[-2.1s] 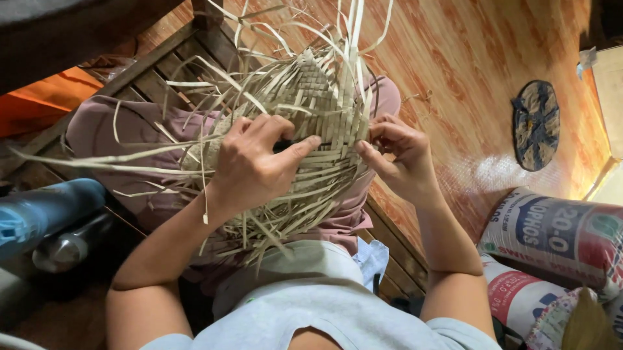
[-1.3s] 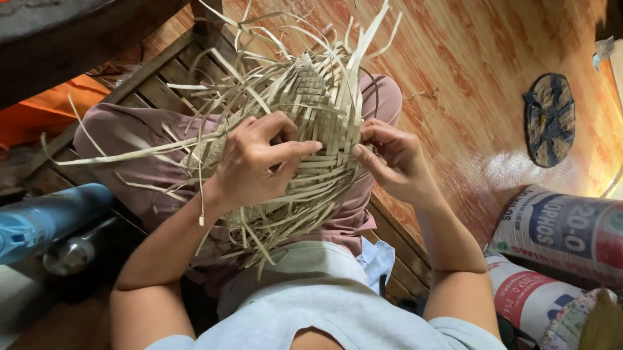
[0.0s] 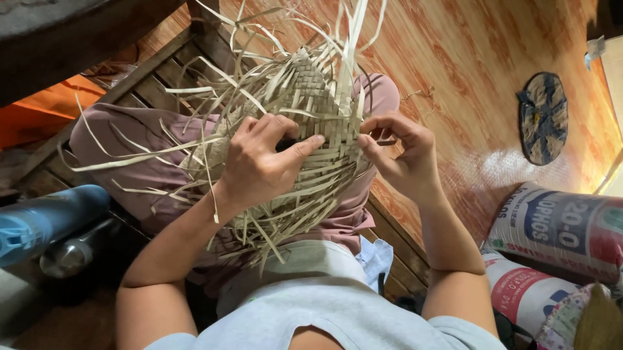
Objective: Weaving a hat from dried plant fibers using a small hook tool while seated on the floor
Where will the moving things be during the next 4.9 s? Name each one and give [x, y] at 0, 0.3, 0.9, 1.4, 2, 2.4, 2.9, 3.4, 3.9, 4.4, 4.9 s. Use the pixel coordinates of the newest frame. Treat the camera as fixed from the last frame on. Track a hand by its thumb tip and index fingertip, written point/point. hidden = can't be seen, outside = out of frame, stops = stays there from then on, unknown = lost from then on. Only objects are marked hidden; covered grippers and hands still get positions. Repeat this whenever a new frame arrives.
right hand: [355, 141]/[358, 133] [353, 141]/[362, 128] [355, 141]/[369, 132] [366, 140]/[369, 141] [366, 138]/[370, 139] [361, 143]/[363, 141] [361, 141]/[366, 133] [360, 140]/[364, 143] [359, 145]/[363, 148] [355, 142]/[360, 146] [352, 149]/[361, 136]

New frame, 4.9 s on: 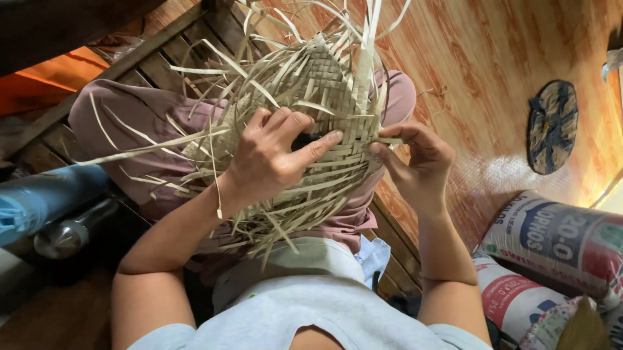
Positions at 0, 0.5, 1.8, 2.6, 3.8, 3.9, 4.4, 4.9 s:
partly woven straw hat: [307, 139] [295, 160] [297, 130] [311, 136] [337, 147] [326, 146] [318, 143] [313, 138]
small black-handled hook tool: [304, 140] [328, 131] [314, 83] [300, 83] [391, 106] [373, 109] [311, 95] [249, 82]
left hand: [311, 133]/[337, 133] [352, 117]/[359, 93] [317, 90]/[333, 77] [311, 97]/[299, 101] [404, 112]/[405, 104] [377, 106]/[380, 98] [314, 116]/[311, 112] [261, 105]/[258, 103]
right hand: [367, 146]/[378, 134] [374, 149]/[380, 139] [359, 112]/[361, 111] [347, 114]/[380, 120] [393, 128]/[402, 115] [386, 128]/[404, 115] [370, 135]/[384, 117] [371, 135]/[381, 122]

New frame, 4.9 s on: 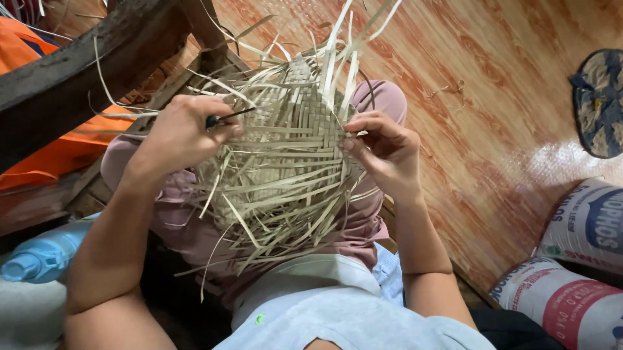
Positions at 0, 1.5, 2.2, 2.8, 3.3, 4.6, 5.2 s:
partly woven straw hat: [287, 156] [176, 151] [167, 98] [162, 71] [265, 120] [337, 147] [327, 108]
small black-handled hook tool: [222, 118] [109, 185] hidden hidden [136, 202] hidden hidden
left hand: [238, 135]/[234, 134] [136, 172]/[138, 168] [127, 153]/[126, 153] [159, 169]/[161, 169] [141, 179]/[136, 169] [230, 164]/[220, 147] [197, 134]/[149, 84]
right hand: [340, 142]/[347, 128] [127, 100]/[134, 103] unknown

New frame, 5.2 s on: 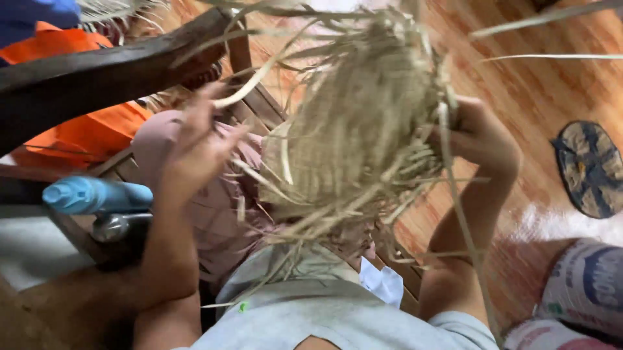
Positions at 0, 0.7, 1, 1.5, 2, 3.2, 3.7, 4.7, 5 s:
partly woven straw hat: [355, 126] [347, 149] [338, 146] [328, 148] [323, 134] [332, 130] [337, 131] [335, 127] [337, 125]
small black-handled hook tool: hidden [311, 151] [291, 149] [319, 141] [327, 137] [323, 159] [345, 141] [343, 148] [335, 144]
left hand: [245, 132]/[215, 86] [330, 152]/[324, 140] [315, 145]/[308, 140] [310, 143]/[319, 131] [312, 145]/[326, 141] [319, 154]/[335, 150] [332, 139]/[342, 141] [336, 142]/[343, 143] [324, 142]/[343, 139]
right hand: [427, 137]/[431, 132] [392, 61]/[369, 66] [384, 103]/[388, 126] [368, 144]/[360, 126] [373, 134]/[370, 127] [367, 144]/[373, 146] [381, 140]/[382, 144] [371, 144]/[375, 147] [375, 138]/[378, 145]

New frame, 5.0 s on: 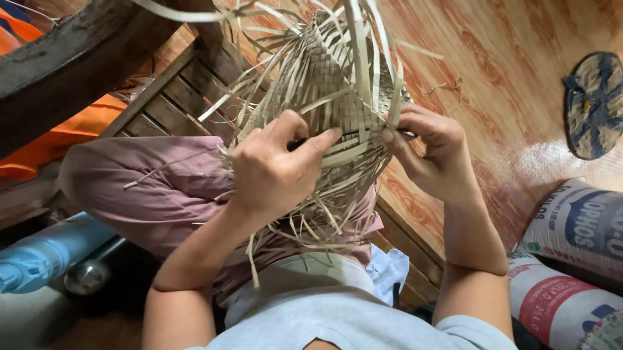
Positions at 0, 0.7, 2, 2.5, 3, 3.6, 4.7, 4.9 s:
small black-handled hook tool: [326, 141] [342, 132] [342, 136] [341, 138] [345, 151] [346, 128] stops
left hand: [311, 139]/[335, 135] [326, 132]/[336, 135] [335, 131]/[335, 132] [334, 134]/[332, 135] [334, 147]/[334, 150] [332, 129]/[337, 130] [334, 129]/[343, 132] [334, 128]/[347, 132]
right hand: [375, 131]/[378, 139] [373, 134]/[371, 133] [378, 118]/[378, 115] [384, 103]/[383, 85] outside [423, 87]/[408, 72] [406, 134]/[405, 132] [398, 132]/[399, 128]

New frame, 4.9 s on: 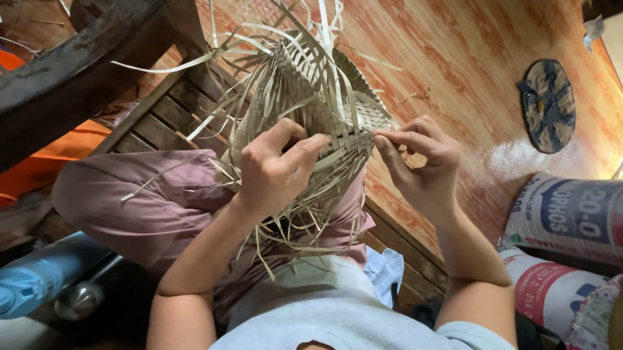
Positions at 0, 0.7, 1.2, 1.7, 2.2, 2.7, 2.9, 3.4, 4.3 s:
small black-handled hook tool: [331, 138] [292, 149] [293, 148] [293, 146] [292, 147] [292, 148] [291, 149] stops
left hand: [316, 139]/[327, 141] [316, 140]/[330, 139] [312, 142]/[331, 140] [311, 141]/[330, 140] [307, 142]/[327, 142] stops
right hand: [375, 139]/[376, 135] [374, 143]/[376, 143] [377, 144]/[377, 145] [377, 139]/[377, 142] [375, 128]/[378, 132] [369, 131]/[371, 132] [364, 132]/[366, 129] [369, 126]/[373, 123] [354, 125]/[359, 126]

